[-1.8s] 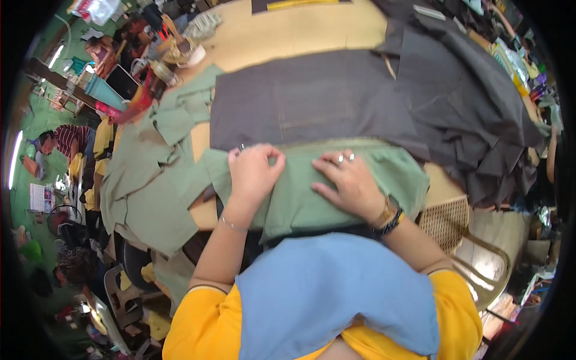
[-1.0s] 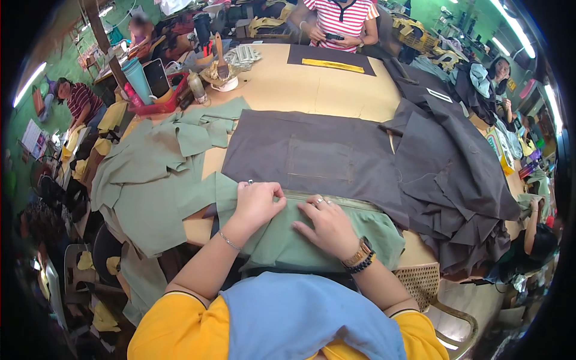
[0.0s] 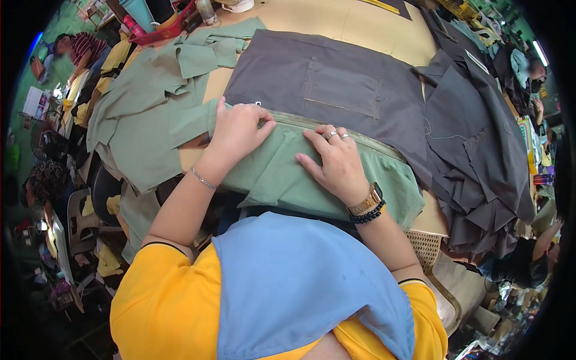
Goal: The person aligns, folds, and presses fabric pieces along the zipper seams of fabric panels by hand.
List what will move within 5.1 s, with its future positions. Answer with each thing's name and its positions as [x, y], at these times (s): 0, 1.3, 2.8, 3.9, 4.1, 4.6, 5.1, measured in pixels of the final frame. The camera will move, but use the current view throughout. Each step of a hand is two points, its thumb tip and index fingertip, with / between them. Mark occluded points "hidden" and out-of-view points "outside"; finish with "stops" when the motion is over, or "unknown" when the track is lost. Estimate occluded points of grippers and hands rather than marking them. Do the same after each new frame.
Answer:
green and gray zippered fabric panel: [301, 124] [301, 117] [302, 117] [323, 127] [326, 134] [345, 126] [356, 182]
left hand: [272, 124]/[265, 122] [256, 117]/[250, 115] [264, 118]/[256, 119] [243, 119]/[232, 113] [241, 116]/[230, 107] [326, 102]/[335, 89] [343, 184]/[350, 182]
right hand: [300, 157]/[309, 132] [276, 155]/[284, 127] [272, 158]/[279, 123] [288, 163]/[300, 131] [344, 177]/[362, 148] [395, 157]/[402, 156] [307, 125]/[284, 126]

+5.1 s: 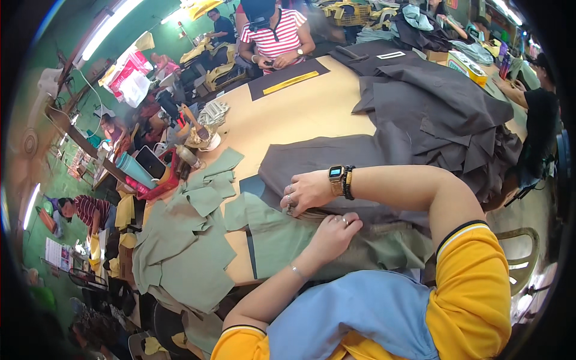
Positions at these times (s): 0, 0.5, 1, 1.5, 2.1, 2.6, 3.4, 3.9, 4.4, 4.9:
green and gray zippered fabric panel: [364, 220] [339, 209] [338, 172] [283, 154] [288, 178] [285, 182] [302, 167] stops
green fabric piece: [184, 247] [184, 247] [184, 247] [184, 247] [184, 247] [184, 247] [184, 247] [172, 231] [207, 234] [248, 214]
left hand: [354, 228]/[357, 223] [316, 212]/[309, 212] [246, 176]/[252, 171] [237, 206]/[249, 189] outside [238, 236]/[243, 232] [217, 213]/[206, 211] [169, 222]/[169, 224] [288, 221]/[284, 217] [210, 252]/[189, 234]
right hand: [306, 206]/[291, 215] [320, 160]/[314, 154] [347, 99]/[349, 88] [363, 159]/[351, 158] [324, 225]/[318, 197] [363, 190]/[360, 177] [368, 220]/[367, 207] unknown

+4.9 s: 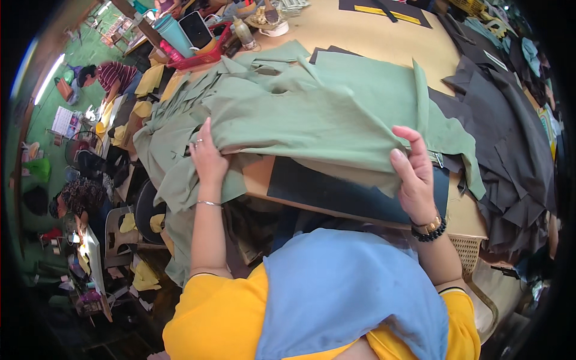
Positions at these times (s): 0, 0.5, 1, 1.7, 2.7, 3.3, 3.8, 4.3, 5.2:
green fabric piece: [301, 121] [364, 157] [369, 173] [420, 220] [392, 200] [392, 207] [401, 200] [398, 187] [386, 198]
left hand: [228, 144]/[212, 117] [231, 91]/[217, 77] [391, 166]/[394, 158] [303, 220]/[296, 198] [314, 156]/[300, 152] [242, 170]/[247, 157] [362, 165]/[364, 153] [365, 155]/[367, 148] [359, 174]/[361, 168]
right hand: [393, 151]/[392, 126] [462, 185]/[460, 171] [353, 266]/[335, 262] [419, 158]/[415, 152] [417, 174]/[413, 160] [415, 188]/[416, 185] [408, 169]/[410, 167] [395, 159]/[401, 157] [389, 180]/[391, 175]

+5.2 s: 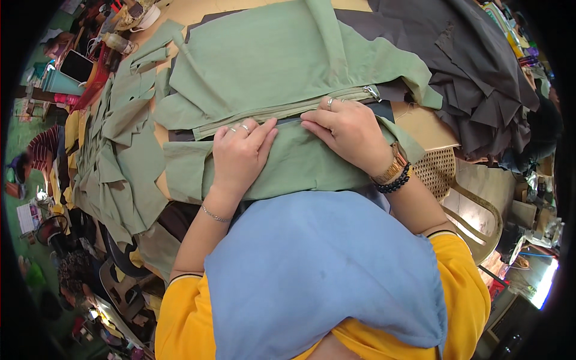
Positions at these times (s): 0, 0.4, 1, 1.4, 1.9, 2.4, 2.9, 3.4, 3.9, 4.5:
green fabric piece: [292, 160] [288, 152] [288, 150] [290, 148] [289, 150] [289, 149] [300, 152] [306, 149] [305, 148] [301, 147]
left hand: [273, 129]/[273, 121] [269, 118]/[263, 118] [269, 119]/[262, 121] [269, 117]/[262, 118] [271, 117]/[262, 118] [270, 115]/[261, 117] [305, 148]/[299, 118] [318, 160]/[307, 115] [320, 158]/[308, 112] [340, 166]/[323, 109]
right hand: [309, 122]/[311, 116] [308, 111]/[315, 108] [309, 115]/[315, 111] [308, 112]/[314, 110] [309, 111]/[316, 110] [308, 110]/[316, 110] [309, 110]/[315, 107] [334, 105]/[340, 102] [333, 104]/[337, 102] [353, 104]/[359, 100]

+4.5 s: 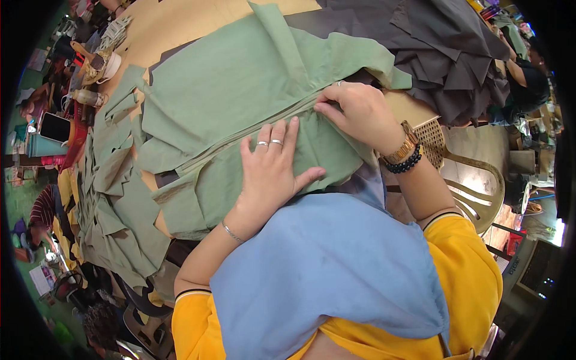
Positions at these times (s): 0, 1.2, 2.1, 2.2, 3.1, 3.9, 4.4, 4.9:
green fabric piece: [279, 162] [281, 158] [281, 154] [280, 153] [269, 153] stops
left hand: [322, 170]/[292, 121] [335, 158]/[308, 108] [341, 151]/[313, 105] [341, 149]/[314, 103] [324, 121]/[326, 104] [318, 124]/[326, 106] [319, 127]/[326, 106] [324, 129]/[322, 110]
right hand: [320, 108]/[324, 102] [336, 97]/[340, 92] [334, 96]/[337, 94] [334, 94]/[337, 93] [340, 96]/[345, 86] [346, 87]/[342, 82] [317, 74]/[319, 63] [341, 110]/[349, 94]

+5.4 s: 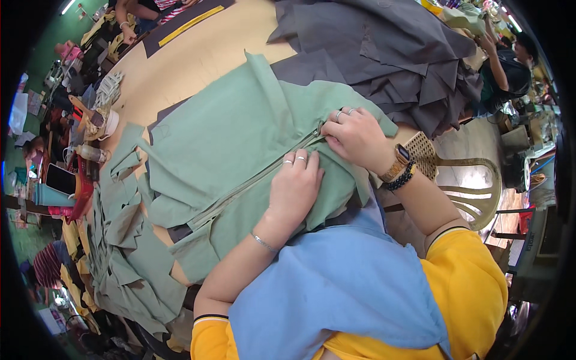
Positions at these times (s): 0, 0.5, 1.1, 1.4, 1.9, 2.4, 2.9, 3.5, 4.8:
green fabric piece: [270, 196] [271, 196] [270, 196] [270, 196] [273, 197] [273, 198] [275, 209] [272, 211] [267, 212]
left hand: [319, 169]/[315, 152] [320, 169]/[314, 147] [321, 168]/[318, 145] [329, 168]/[317, 138] [330, 170]/[317, 138] [327, 168]/[313, 135] [242, 199]/[231, 183] [248, 199]/[239, 199] [237, 196]/[229, 198]
right hand: [330, 136]/[328, 130] [327, 132]/[330, 127] [327, 132]/[329, 128] [330, 131]/[332, 125] [331, 126]/[335, 122] [330, 124]/[330, 118] [304, 171]/[294, 158] [280, 197]/[268, 180] [281, 197]/[269, 181]

